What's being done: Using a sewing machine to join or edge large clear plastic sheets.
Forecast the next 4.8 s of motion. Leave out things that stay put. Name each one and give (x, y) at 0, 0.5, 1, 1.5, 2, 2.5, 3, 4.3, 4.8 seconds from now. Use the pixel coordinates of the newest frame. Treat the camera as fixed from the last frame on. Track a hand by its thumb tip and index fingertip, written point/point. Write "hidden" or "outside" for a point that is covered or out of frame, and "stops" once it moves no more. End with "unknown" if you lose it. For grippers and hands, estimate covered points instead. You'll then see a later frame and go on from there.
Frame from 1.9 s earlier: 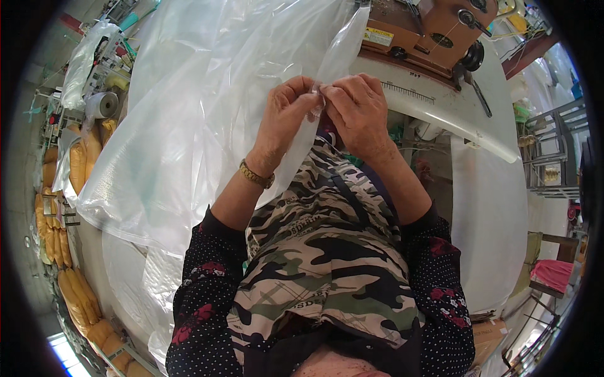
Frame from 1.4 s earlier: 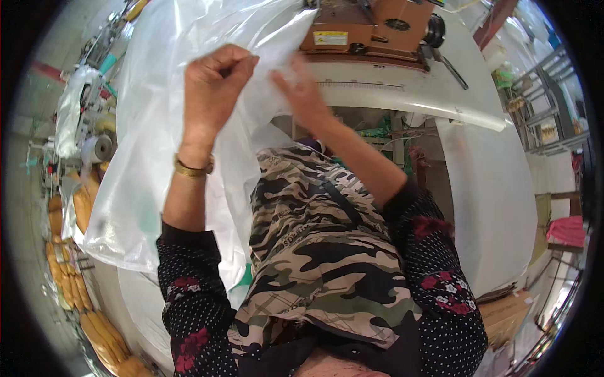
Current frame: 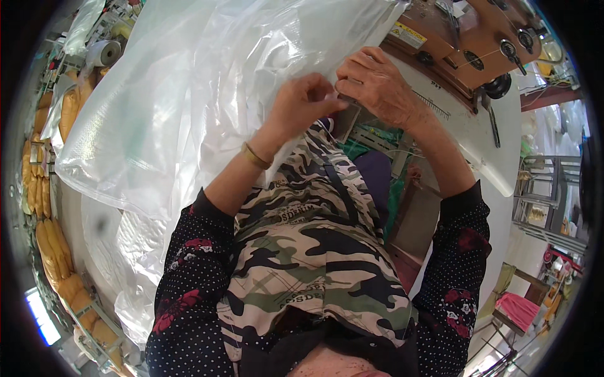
large clear plastic sheet: (212, 90) (201, 99) (213, 95) (233, 49) (242, 28) (232, 28) (224, 26) (220, 38) (238, 35)
left hand: (339, 101)/(334, 97) (329, 94)/(333, 65) (330, 95)/(343, 76) (347, 96)/(356, 85) (364, 64)/(373, 57) (379, 38)/(383, 25) (378, 36)/(386, 24) outside outside/(307, 4)
right hand: (352, 96)/(345, 88) (353, 88)/(345, 79) (358, 58)/(357, 49) (374, 25)/(383, 12) (396, 37)/(395, 19) (397, 32)/(399, 14) (395, 28)/(400, 9) outside unknown

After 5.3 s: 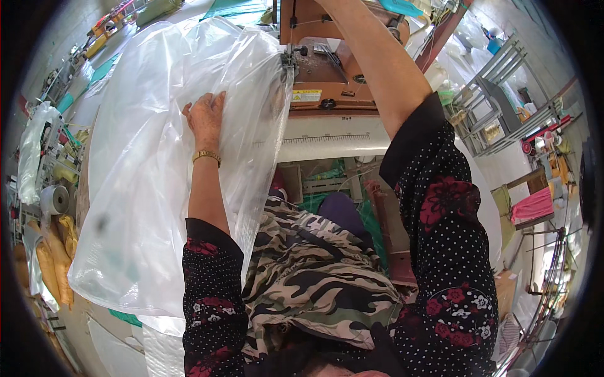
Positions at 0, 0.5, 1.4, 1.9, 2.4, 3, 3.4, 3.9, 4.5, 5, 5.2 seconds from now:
large clear plastic sheet: (175, 160) (170, 154) (179, 163) (137, 185) (86, 148) (120, 172) (144, 195) (170, 208) (185, 197) (185, 192) (182, 188)
left hand: (223, 94)/(215, 104) (219, 94)/(209, 109) (282, 212)/(289, 210) (203, 253)/(186, 246) unknown
right hand: outside (294, 54)/(299, 46) (245, 182)/(246, 169) (173, 157)/(170, 151) (207, 177)/(223, 154) (246, 280)/(232, 281) (289, 168)/(288, 166) (289, 72)/(293, 69) (293, 61)/(293, 60) stops

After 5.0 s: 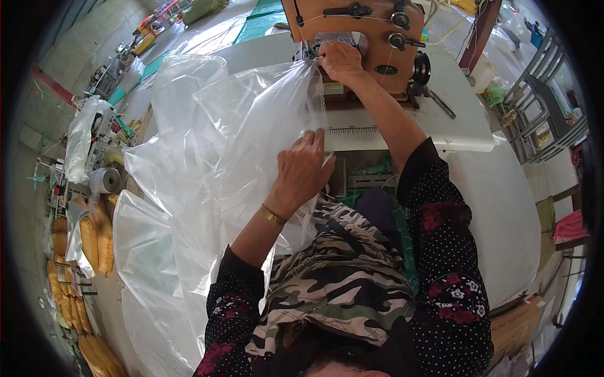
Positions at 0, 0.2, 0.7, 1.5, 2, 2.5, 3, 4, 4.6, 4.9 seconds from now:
large clear plastic sheet: (217, 174) (215, 171) (210, 175) (210, 171) (206, 170) (204, 172) (207, 170) (205, 168) (208, 170) (209, 175)
left hand: (324, 156)/(322, 135) (331, 146)/(323, 121) (332, 111)/(320, 92) (298, 110)/(293, 90) (306, 116)/(302, 104) (315, 85)/(309, 81) (311, 81)/(308, 73) (304, 81)/(308, 68) (305, 80)/(309, 68) (309, 79)/(312, 68)
right hand: (319, 58)/(323, 57) (319, 57)/(323, 54) (318, 57)/(320, 54) (318, 79)/(329, 80) (318, 118)/(320, 127) (314, 114)/(318, 121) (317, 106)/(316, 100) (320, 84)/(320, 63) stops

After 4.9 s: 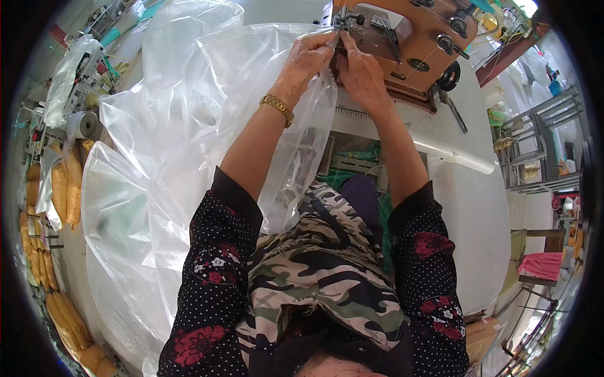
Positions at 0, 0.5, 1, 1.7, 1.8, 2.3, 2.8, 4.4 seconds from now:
left hand: (334, 48)/(339, 37) (337, 51)/(330, 46) (349, 48)/(346, 46) (342, 67)/(338, 42) (342, 68)/(339, 49) (344, 70)/(342, 52) (340, 75)/(335, 51) (341, 61)/(337, 64)
right hand: (342, 55)/(345, 32) (351, 62)/(343, 31) (355, 54)/(340, 29) (344, 54)/(338, 29) (346, 55)/(336, 29) (359, 63)/(346, 29) (349, 54)/(334, 27) (341, 75)/(321, 75)

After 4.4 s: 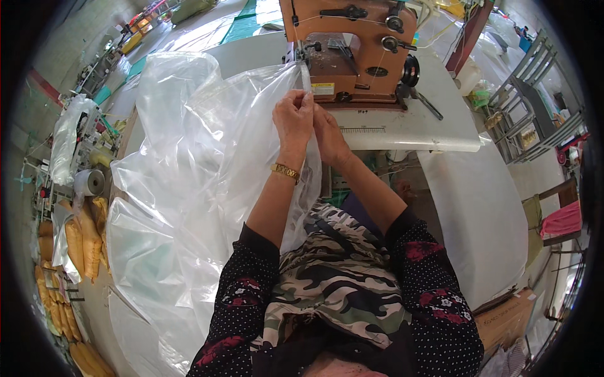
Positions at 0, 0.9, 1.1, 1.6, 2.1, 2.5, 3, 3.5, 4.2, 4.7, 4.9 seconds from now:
large clear plastic sheet: (203, 170) (203, 171) (201, 170) (201, 164) (204, 175) (210, 179) (208, 192) (207, 193) (206, 179) (184, 176) (195, 177)
left hand: (310, 93)/(308, 96) (315, 102)/(307, 85) (311, 102)/(308, 87) (303, 94)/(302, 88) (304, 105)/(297, 86) (276, 200)/(271, 180) (274, 193)/(264, 177) (281, 203)/(285, 194) (249, 193)/(249, 191) (263, 209)/(271, 198) (269, 208)/(275, 200)
right hand: (314, 104)/(297, 108) (320, 90)/(309, 72) (319, 90)/(308, 73) (309, 93)/(304, 72) (316, 105)/(313, 86) (312, 193)/(320, 183) (300, 216)/(304, 213) (291, 218)/(295, 215) (292, 173)/(295, 164) (221, 185)/(215, 178) (257, 188)/(250, 179)

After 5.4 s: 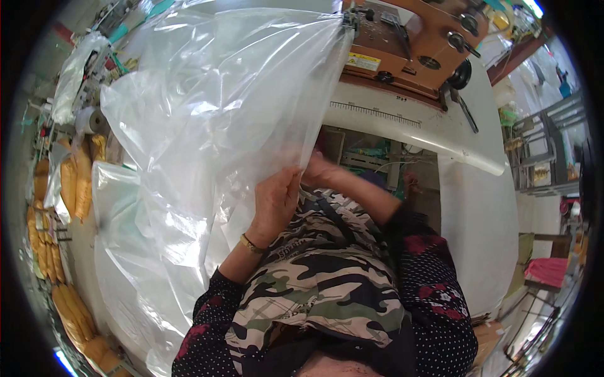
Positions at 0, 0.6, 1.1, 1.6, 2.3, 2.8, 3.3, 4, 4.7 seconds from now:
large clear plastic sheet: (208, 141) (208, 161) (206, 168) (202, 170) (200, 169) (206, 171) (209, 172) (205, 174) (217, 132)
left hand: (297, 176)/(297, 171) (293, 181)/(290, 162) (307, 174)/(302, 154) (322, 146)/(315, 130) (306, 143)/(314, 128) (316, 137)/(312, 115) (318, 122)/(309, 115) (303, 119)/(303, 116) (334, 137)/(341, 118)
right hand: (277, 165)/(273, 164) (324, 112)/(311, 98) (328, 120)/(327, 110) (334, 115)/(330, 112) (329, 108)/(331, 97) (334, 73)/(329, 68) (343, 60)/(340, 53) (331, 57)/(343, 48) (353, 53)/(352, 40)

